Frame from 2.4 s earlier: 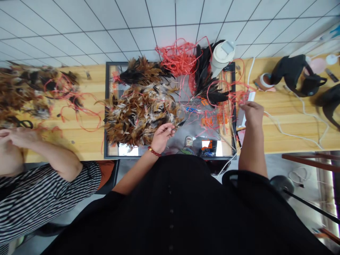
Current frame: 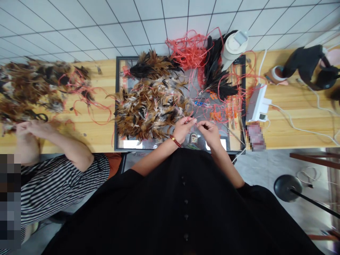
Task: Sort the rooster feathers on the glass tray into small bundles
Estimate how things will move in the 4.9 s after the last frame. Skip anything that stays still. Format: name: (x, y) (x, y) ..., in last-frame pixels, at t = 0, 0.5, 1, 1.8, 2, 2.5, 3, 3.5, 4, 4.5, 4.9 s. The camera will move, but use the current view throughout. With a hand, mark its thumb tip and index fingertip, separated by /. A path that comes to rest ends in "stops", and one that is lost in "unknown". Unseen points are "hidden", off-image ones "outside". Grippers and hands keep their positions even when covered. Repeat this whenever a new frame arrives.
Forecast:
thin red plastic string: (197, 123) (195, 123) (198, 124) (197, 127) (201, 127) (194, 119) (195, 122) (197, 122) (198, 126) (189, 120) (184, 123)
left hand: (200, 119)/(194, 123) (197, 117)/(192, 122) (200, 123)/(195, 127) (200, 128)/(194, 131) (203, 130)/(195, 136) (193, 119)/(186, 124) (196, 120)/(189, 127) (196, 122)/(195, 127) (199, 126)/(196, 130) (185, 114)/(190, 115) (179, 114)/(186, 110)
right hand: (197, 125)/(197, 127) (196, 127)/(196, 128) (199, 124)/(200, 124) (201, 125)/(203, 128) (197, 125)/(200, 129) (205, 121)/(206, 120) (200, 124)/(204, 129) (203, 120)/(205, 127) (204, 124)/(208, 133) (221, 129)/(222, 134) (239, 171)/(245, 175)

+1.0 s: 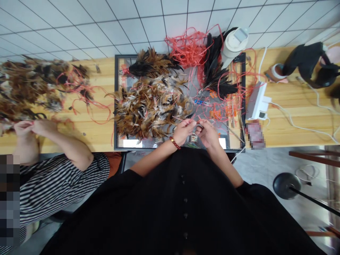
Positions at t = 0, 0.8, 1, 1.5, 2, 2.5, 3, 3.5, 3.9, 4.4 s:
thin red plastic string: (197, 123) (197, 125) (200, 126) (194, 118) (195, 121) (197, 120) (197, 124) (188, 119) (183, 122) (192, 123)
left hand: (199, 121)/(195, 125) (199, 126)/(194, 129) (202, 128)/(194, 134) (192, 117)/(185, 123) (195, 119)/(188, 126) (196, 120)/(194, 125) (198, 125)/(195, 128) (185, 112)/(190, 113) (178, 112)/(186, 109) (188, 117)/(197, 116)
right hand: (198, 122)/(200, 122) (200, 123)/(202, 127) (197, 123)/(200, 128) (205, 119)/(205, 119) (200, 123)/(203, 128) (203, 119)/(204, 125) (203, 122)/(207, 132) (220, 127)/(222, 132) (239, 169)/(244, 173) (191, 127)/(188, 128)

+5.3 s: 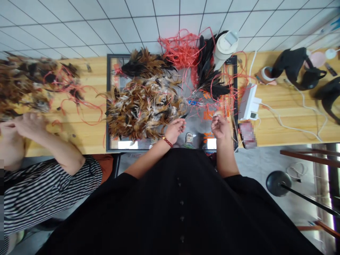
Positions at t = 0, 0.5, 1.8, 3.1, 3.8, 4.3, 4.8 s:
thin red plastic string: (185, 122) (182, 119) (189, 125) (199, 123) (191, 124) (172, 113) (190, 123)
left hand: (185, 122)/(184, 121) (182, 114)/(180, 119) (188, 118)/(185, 120) (203, 121)/(198, 123) (190, 122)/(187, 124) (173, 113)/(169, 117) (190, 125)/(185, 128)

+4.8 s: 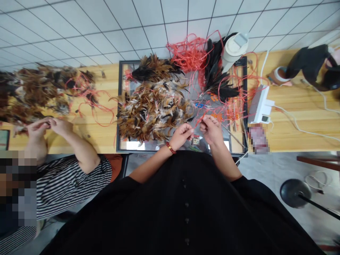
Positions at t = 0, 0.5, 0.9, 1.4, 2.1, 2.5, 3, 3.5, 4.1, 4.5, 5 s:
thin red plastic string: (196, 126) (196, 125) (193, 130) (192, 129) (193, 129) (193, 130) (194, 130) (174, 120) (194, 124) (195, 127) (195, 128)
left hand: (196, 128)/(191, 131) (193, 123)/(191, 123) (194, 125)/(192, 125) (193, 126)/(191, 126) (193, 126)/(192, 126) (192, 126)/(192, 127) (195, 128)/(192, 128) (173, 113)/(169, 119) (196, 124)/(194, 125) stops
right hand: (201, 118)/(201, 120) (194, 124)/(192, 131) (190, 132)/(189, 137) (193, 127)/(191, 127) (194, 126)/(192, 128) (194, 128)/(191, 129) (194, 126)/(194, 127) (232, 114)/(234, 118) (194, 126)/(196, 124) (196, 125)/(196, 128) (197, 122)/(198, 126)

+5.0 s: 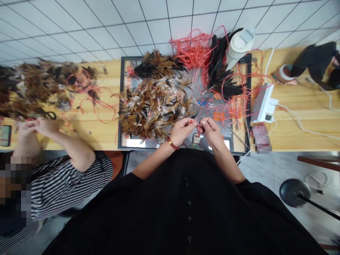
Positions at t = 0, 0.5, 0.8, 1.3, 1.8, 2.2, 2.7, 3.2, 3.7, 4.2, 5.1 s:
thin red plastic string: (199, 126) (199, 127) (197, 126) (185, 120) (184, 125) (198, 126) hidden hidden hidden hidden hidden
left hand: (200, 122)/(196, 125) (201, 123)/(197, 125) (198, 121)/(194, 123) (170, 114)/(167, 120) (181, 120)/(177, 124) (189, 125)/(189, 121) (168, 141)/(167, 139) (161, 150)/(162, 151) (163, 158)/(162, 158) (164, 161)/(160, 159) (165, 156)/(162, 151)
right hand: (201, 120)/(201, 124) (198, 123)/(200, 126) (203, 119)/(204, 123) (227, 116)/(228, 121) (216, 122)/(220, 113) (212, 120)/(211, 123) (202, 132)/(201, 131) (202, 139)/(198, 134) (199, 140)/(197, 133) stops

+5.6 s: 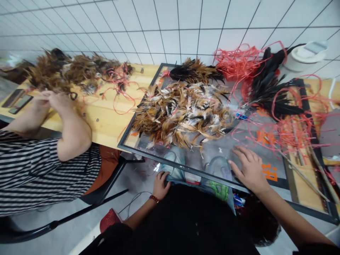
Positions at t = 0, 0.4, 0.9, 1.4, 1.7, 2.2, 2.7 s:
left hand: (169, 181)/(169, 172) (172, 182)/(171, 174) (161, 198)/(167, 194) (180, 164)/(185, 159) (209, 128)/(213, 126) (213, 119)/(217, 117) (214, 124)/(216, 124)
right hand: (230, 160)/(232, 151) (233, 159)/(237, 148) (232, 160)/(238, 149) (233, 159)/(237, 149) (229, 140)/(227, 138) (214, 134)/(215, 134) (225, 126)/(225, 122)

